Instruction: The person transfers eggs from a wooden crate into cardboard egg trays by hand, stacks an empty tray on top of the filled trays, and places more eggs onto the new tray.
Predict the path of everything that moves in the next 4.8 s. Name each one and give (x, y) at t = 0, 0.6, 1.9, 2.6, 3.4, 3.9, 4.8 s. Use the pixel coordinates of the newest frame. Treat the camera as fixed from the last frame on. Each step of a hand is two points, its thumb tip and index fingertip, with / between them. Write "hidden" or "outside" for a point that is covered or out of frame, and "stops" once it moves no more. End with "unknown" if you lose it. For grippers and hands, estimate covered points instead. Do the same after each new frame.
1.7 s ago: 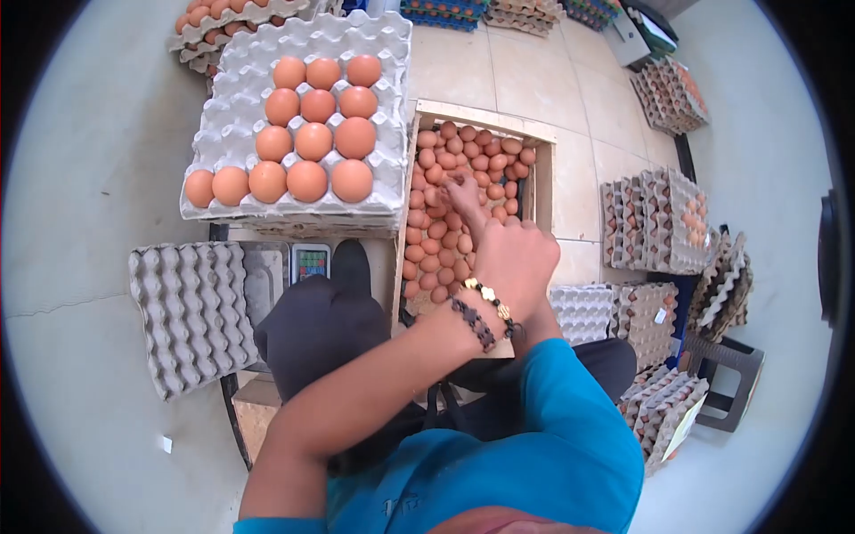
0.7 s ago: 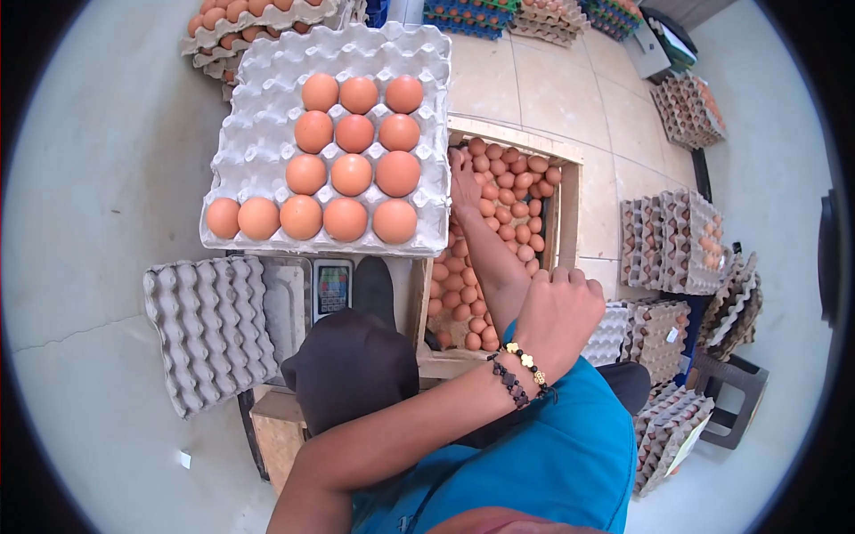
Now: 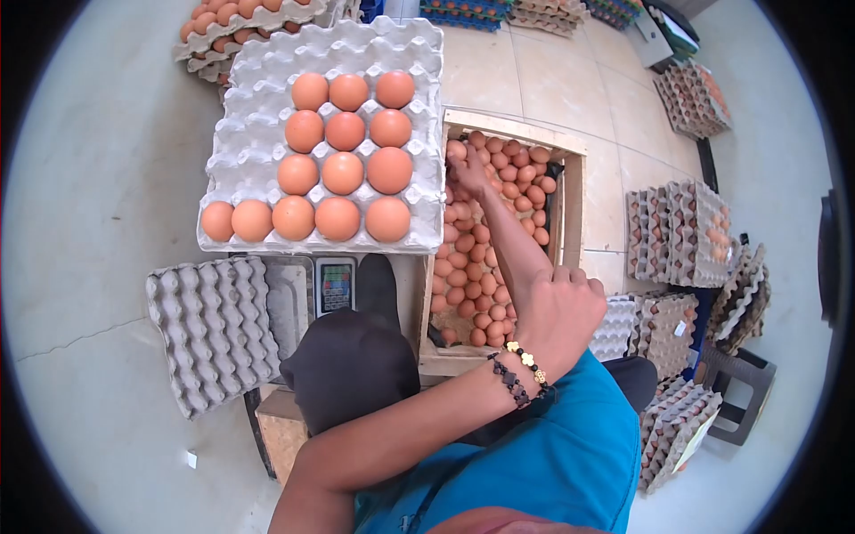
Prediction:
brown egg: hidden (548, 224) (562, 356) (212, 204) (187, 178) (257, 177) (257, 177)
light brown egg: hidden (553, 300) (604, 355) (172, 231) (207, 192) (222, 177) hidden
brown egg: (456, 151) (547, 266) (627, 319) (641, 306) (630, 295) (629, 296) (684, 408)
left hand: (575, 304)/(575, 297) (563, 252)/(567, 211) (601, 358)/(590, 355) (227, 215)/(210, 170) (179, 152)/(196, 131) (227, 163)/(217, 149) (522, 345)/(538, 324)
right hand: (457, 146)/(468, 141) (566, 228)/(528, 243) (643, 319)/(637, 294) (661, 307)/(653, 281) (650, 295)/(641, 273) (656, 295)/(638, 270) (688, 411)/(694, 400)

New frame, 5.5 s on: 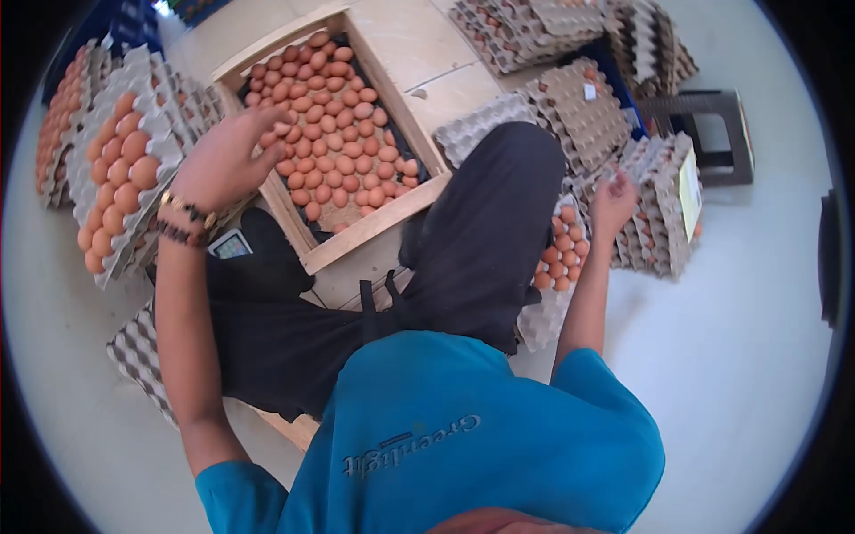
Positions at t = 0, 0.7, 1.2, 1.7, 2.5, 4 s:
brown egg: hidden hidden hidden (317, 74) (335, 78) (370, 65)
brown egg: hidden hidden hidden hidden (318, 109) (330, 81)
left hand: (279, 148)/(285, 122) (308, 185)/(305, 175) (299, 185)/(298, 168) (305, 177)/(301, 171) (299, 126)/(302, 92) (98, 160)/(89, 143)
right hand: (599, 178)/(610, 170) (313, 74)/(339, 54) (301, 61)/(326, 45) (302, 74)/(316, 63) (346, 55)/(303, 71) (385, 32)/(338, 56)

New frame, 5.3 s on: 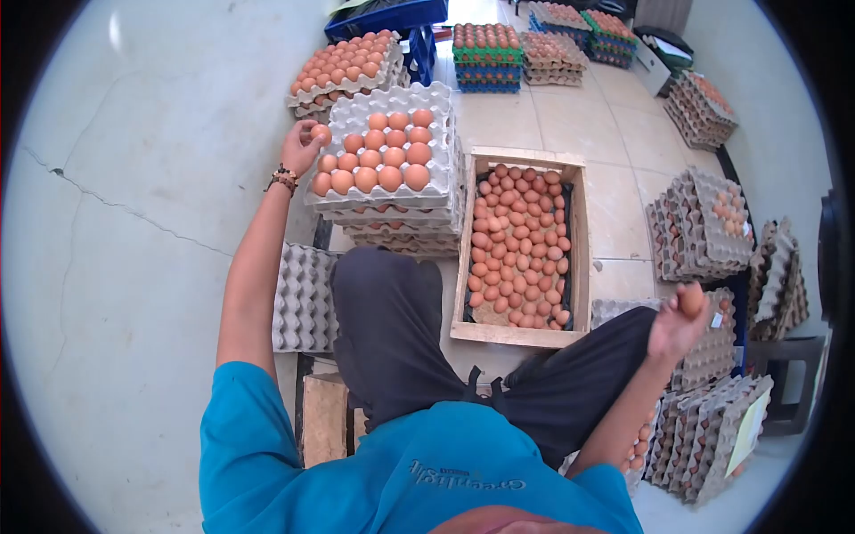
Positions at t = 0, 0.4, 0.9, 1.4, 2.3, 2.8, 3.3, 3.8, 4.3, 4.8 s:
brown egg: (691, 300) (672, 396) (654, 443) (638, 462) hidden hidden hidden hidden hidden hidden
left hand: (323, 136)/(318, 125) (318, 133)/(311, 127) (428, 121)/(425, 102) (527, 161)/(535, 143) (493, 113)/(494, 99) (441, 108)/(438, 100) (470, 119)/(466, 108) (476, 126)/(476, 111) (484, 131)/(480, 115) (493, 133)/(490, 119)
right hand: (705, 296)/(692, 279) (687, 408)/(686, 385) (654, 438)/(664, 439) (632, 478)/(638, 490) (675, 268)/(678, 259) (563, 186)/(558, 192) (559, 171)/(552, 175) (561, 171)/(554, 173) (562, 172)/(555, 174) (566, 183)/(552, 183)

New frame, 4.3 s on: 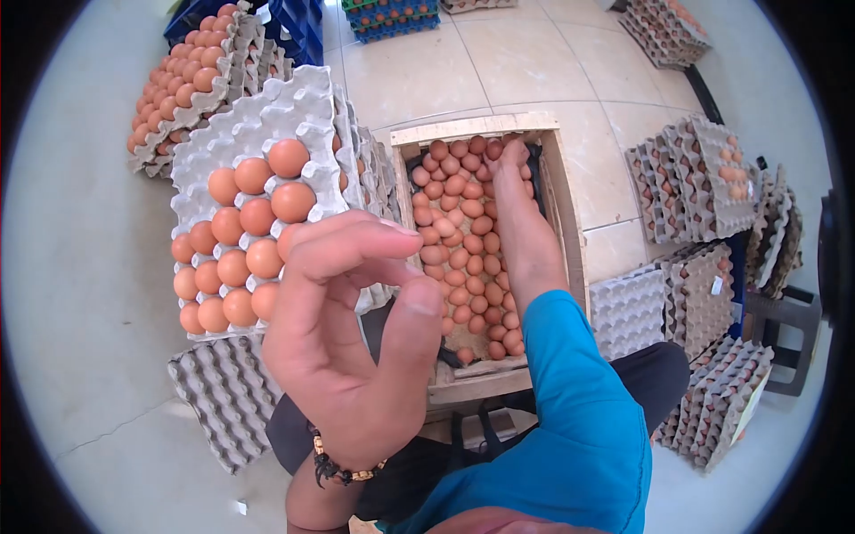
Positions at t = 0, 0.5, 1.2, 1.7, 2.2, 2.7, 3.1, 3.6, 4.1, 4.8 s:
orange-brown egg: hidden (526, 167) (568, 366) (177, 196) (183, 200) (188, 257) (188, 257) (188, 257) (188, 257) hidden
pale cream egg: hidden (520, 185) (612, 360) (593, 316) (610, 308) (575, 329) (558, 339) (518, 322) (531, 370) hidden
dark brown egg: hidden hidden (604, 394) (594, 348) (609, 341) (581, 365) (562, 370) (566, 337) (557, 350) (265, 115)
left hand: (418, 290)/(394, 238) (442, 278)/(426, 237) (559, 375)/(585, 307) (190, 229)/(183, 154) (191, 216)/(175, 184) (469, 360)/(493, 305) (551, 361)/(583, 314) (526, 308)/(545, 289) (565, 378)/(569, 331) (277, 128)/(268, 94)
right hand: (526, 137)/(514, 138) (535, 155)/(516, 158) (644, 342)/(594, 344) (604, 299)/(581, 305) (623, 287)/(598, 300) (621, 295)/(555, 308) (596, 309)/(541, 314) (596, 314)/(552, 309) (581, 323)/(568, 314) (621, 293)/(593, 291)

